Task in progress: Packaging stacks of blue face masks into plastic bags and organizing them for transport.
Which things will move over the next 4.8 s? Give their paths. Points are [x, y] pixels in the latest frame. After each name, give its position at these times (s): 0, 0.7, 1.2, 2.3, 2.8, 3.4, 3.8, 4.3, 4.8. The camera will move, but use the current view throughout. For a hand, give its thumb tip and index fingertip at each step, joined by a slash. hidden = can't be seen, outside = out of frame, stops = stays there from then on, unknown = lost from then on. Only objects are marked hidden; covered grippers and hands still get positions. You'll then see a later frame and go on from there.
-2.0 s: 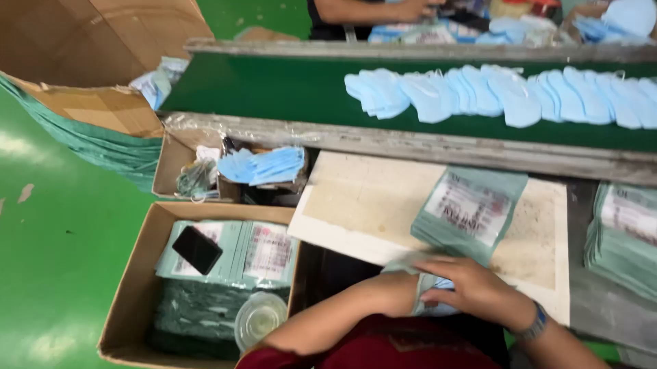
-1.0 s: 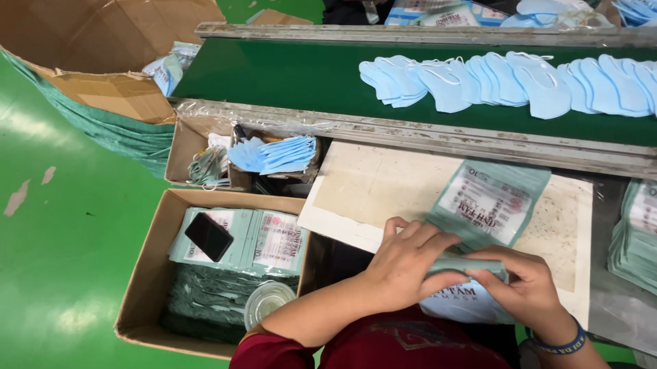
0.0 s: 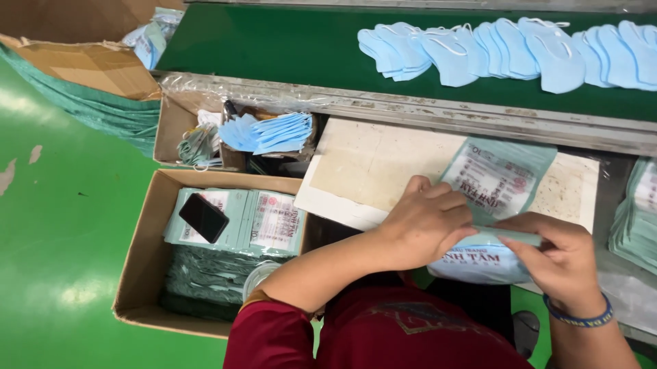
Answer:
plastic bag of blue masks: [480, 256] outside [119, 25] stops
stack of blue masks: [418, 52] [418, 52] [435, 35] [369, 186] [378, 205] [372, 242] [453, 268] [453, 215] [479, 187]
printed plastic bag: [497, 179] [497, 179] [497, 179] [497, 179] [497, 179] [497, 179] [489, 181] [491, 182] [507, 189]
left hand: [471, 235]/[463, 225] [350, 67]/[329, 63] [435, 47]/[401, 28] [368, 205]/[355, 171] [359, 210]/[367, 185] [376, 222]/[376, 197] [443, 268]/[458, 241] [436, 210]/[440, 198] [448, 205]/[461, 193]
right hand: [506, 242]/[501, 229] [464, 56]/[483, 43] [430, 72]/[434, 63] [387, 209]/[388, 167] [383, 222]/[387, 188] [431, 221]/[427, 202] [472, 216]/[477, 213] [498, 201]/[485, 194] [449, 225]/[447, 221]

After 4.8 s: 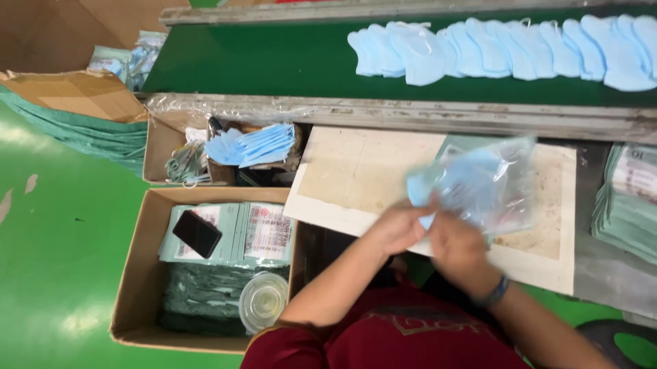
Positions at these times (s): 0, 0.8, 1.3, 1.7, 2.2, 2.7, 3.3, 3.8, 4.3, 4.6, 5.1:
stack of blue masks: [457, 184] [452, 265] [404, 192] [124, 12] hidden hidden hidden hidden hidden hidden hidden
printed plastic bag: [483, 184] [450, 263] [400, 182] [128, 21] [135, 39] stops
stack of blue masks: [397, 51] [397, 51] [397, 51] [397, 51] [407, 39] [368, 176] [375, 193] [359, 184] [430, 240] [433, 242] [437, 243]
printed plastic bag: hidden [476, 162] [476, 162] [476, 162] [476, 162] [476, 162] [476, 162] [471, 164] [454, 149] [455, 155] [470, 165]
left hand: [432, 205]/[444, 193] [439, 242]/[429, 237] [371, 165]/[365, 166] [301, 78]/[272, 56] [401, 61]/[381, 39] [351, 188]/[355, 158] [366, 204]/[358, 175] [354, 204]/[352, 194] [421, 242]/[434, 192] [426, 241]/[424, 214] [430, 239]/[440, 216]
right hand: [435, 223]/[432, 219] [463, 242]/[462, 234] [421, 150]/[419, 148] [415, 79]/[426, 59] [406, 87]/[426, 73] [385, 201]/[374, 164] [383, 203]/[384, 189] [489, 146]/[491, 145] [440, 199]/[441, 189] [443, 194]/[447, 191] [442, 175]/[430, 165]

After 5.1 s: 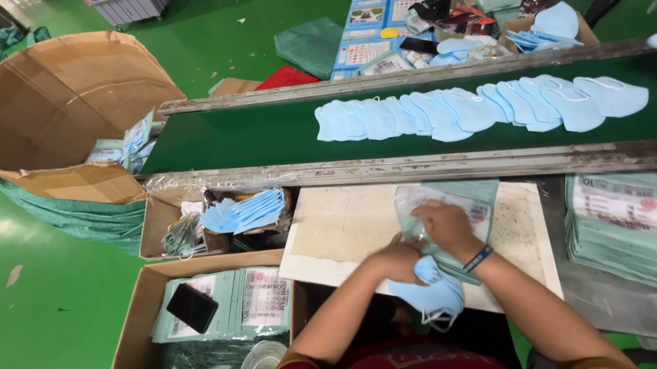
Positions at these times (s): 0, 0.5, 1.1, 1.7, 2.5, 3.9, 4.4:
stack of blue masks: [431, 290] [397, 227] [460, 303] [452, 301] [178, 90] [112, 145] [112, 145]
printed plastic bag: [441, 213] [455, 216] [457, 307] [454, 295] [176, 98] [113, 141] [113, 141]
stack of blue masks: [361, 120] [361, 120] [361, 120] [361, 120] [361, 120] [357, 247] [364, 268]
left hand: [426, 288]/[431, 264] [403, 230]/[400, 228] [444, 322]/[452, 311] [434, 278]/[426, 274] [206, 148]/[209, 155] [356, 256]/[344, 223] [356, 290]/[348, 260]
right hand: [425, 224]/[413, 216] [409, 236]/[409, 214] [418, 299]/[415, 257] [447, 275]/[447, 271] [401, 142]/[405, 127] [360, 244]/[349, 224] [370, 304]/[361, 281]

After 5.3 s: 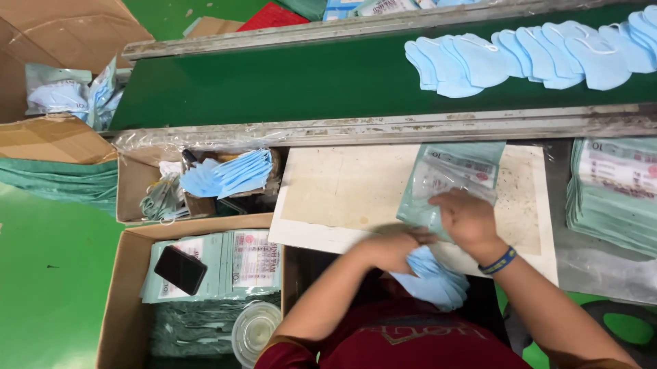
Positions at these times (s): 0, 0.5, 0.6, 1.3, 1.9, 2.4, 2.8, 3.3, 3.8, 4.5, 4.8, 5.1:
stack of blue masks: [433, 279] [397, 207] [402, 217] [452, 193] [435, 258] [395, 228] [57, 55] [48, 92] [48, 92] hidden hidden hidden
printed plastic bag: [448, 188] [452, 180] [465, 184] [453, 191] [431, 246] [390, 222] [64, 55] [49, 89] stops
stack of blue masks: [458, 65] [458, 65] [458, 65] [458, 65] [458, 65] [458, 65] [458, 65] [362, 41] [335, 211] [353, 220] [353, 225] [424, 275]
printed plastic bag: hidden hidden hidden hidden [442, 172] [442, 172] [442, 172] [442, 172] [442, 172] [442, 172] [444, 186] [446, 189]
left hand: [412, 279]/[424, 258] [405, 203]/[403, 193] [408, 219]/[406, 202] [432, 207]/[445, 198] [419, 226]/[410, 197] [370, 197]/[373, 194] [277, 102]/[264, 106] [369, 75]/[339, 54] [342, 226]/[334, 187] [347, 247]/[336, 196] [351, 238]/[347, 218] [418, 275]/[423, 244]
right hand: [442, 205]/[432, 200] [410, 214]/[415, 184] [417, 217]/[420, 188] [419, 243]/[411, 213] [443, 229]/[439, 222] [425, 185]/[423, 177] [385, 81]/[392, 67] [390, 78]/[409, 55] [363, 218]/[348, 177] [374, 230]/[372, 214] [440, 228]/[438, 218] [446, 221]/[447, 215]

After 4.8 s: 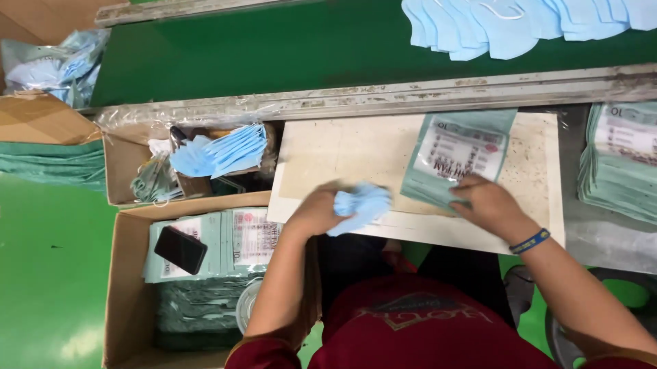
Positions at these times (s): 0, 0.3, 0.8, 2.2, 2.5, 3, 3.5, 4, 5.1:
stack of blue masks: [359, 207] [436, 254] [410, 204] [454, 252] [331, 105] [33, 74] hidden hidden hidden
printed plastic bag: [457, 161] [459, 164] [456, 176] [455, 258] [309, 103] [22, 77] stops
stack of blue masks: [470, 26] [470, 26] [470, 26] [470, 26] [470, 26] [470, 26] [440, 47] [345, 194] [330, 246]
left hand: [358, 218]/[353, 197] [429, 253]/[433, 221] [402, 205]/[400, 192] [429, 231]/[417, 227] [253, 120]/[251, 108] [408, 37]/[374, 39] [420, 64]/[397, 35] [343, 203]/[331, 169] [323, 233]/[325, 197]
right hand: [451, 204]/[449, 193] [457, 197]/[458, 191] [451, 184]/[441, 175] [456, 219]/[452, 213] [473, 133]/[476, 109] [481, 45]/[506, 28] [466, 44]/[483, 27] [363, 203]/[352, 166] [396, 209]/[391, 197]

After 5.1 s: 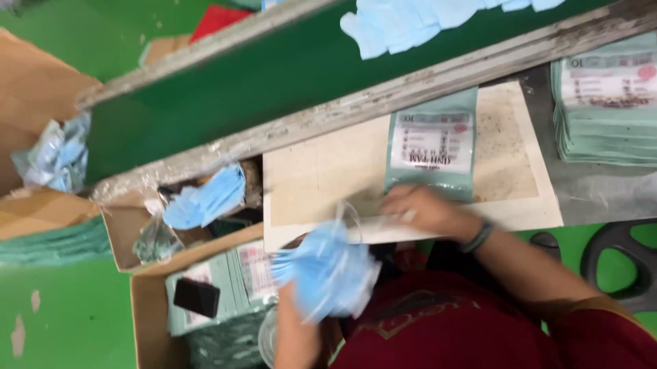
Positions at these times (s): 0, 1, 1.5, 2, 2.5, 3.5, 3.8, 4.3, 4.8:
stack of blue masks: [326, 272] [374, 222] [380, 207] [424, 280] [409, 287] hidden hidden hidden hidden
printed plastic bag: [432, 146] [414, 182] [397, 180] [415, 287] [400, 284] [11, 101] [22, 166] stops
stack of blue masks: [400, 23] [400, 23] [400, 23] [400, 23] [400, 23] [400, 23] [405, 9] [334, 201] [341, 212]
left hand: [319, 261]/[317, 225] [381, 216]/[382, 204] [392, 200]/[396, 186] [445, 284]/[452, 264] [408, 260]/[400, 259] [370, 53]/[345, 67] [414, 26]/[382, 20] [337, 216]/[319, 176] [337, 221]/[332, 204]
right hand: [388, 221]/[382, 210] [419, 192]/[409, 182] [408, 208]/[395, 178] [417, 280]/[398, 230] [425, 248]/[428, 239] [430, 51]/[457, 26] [423, 38]/[441, 18] [357, 216]/[340, 179] [357, 216]/[350, 201]

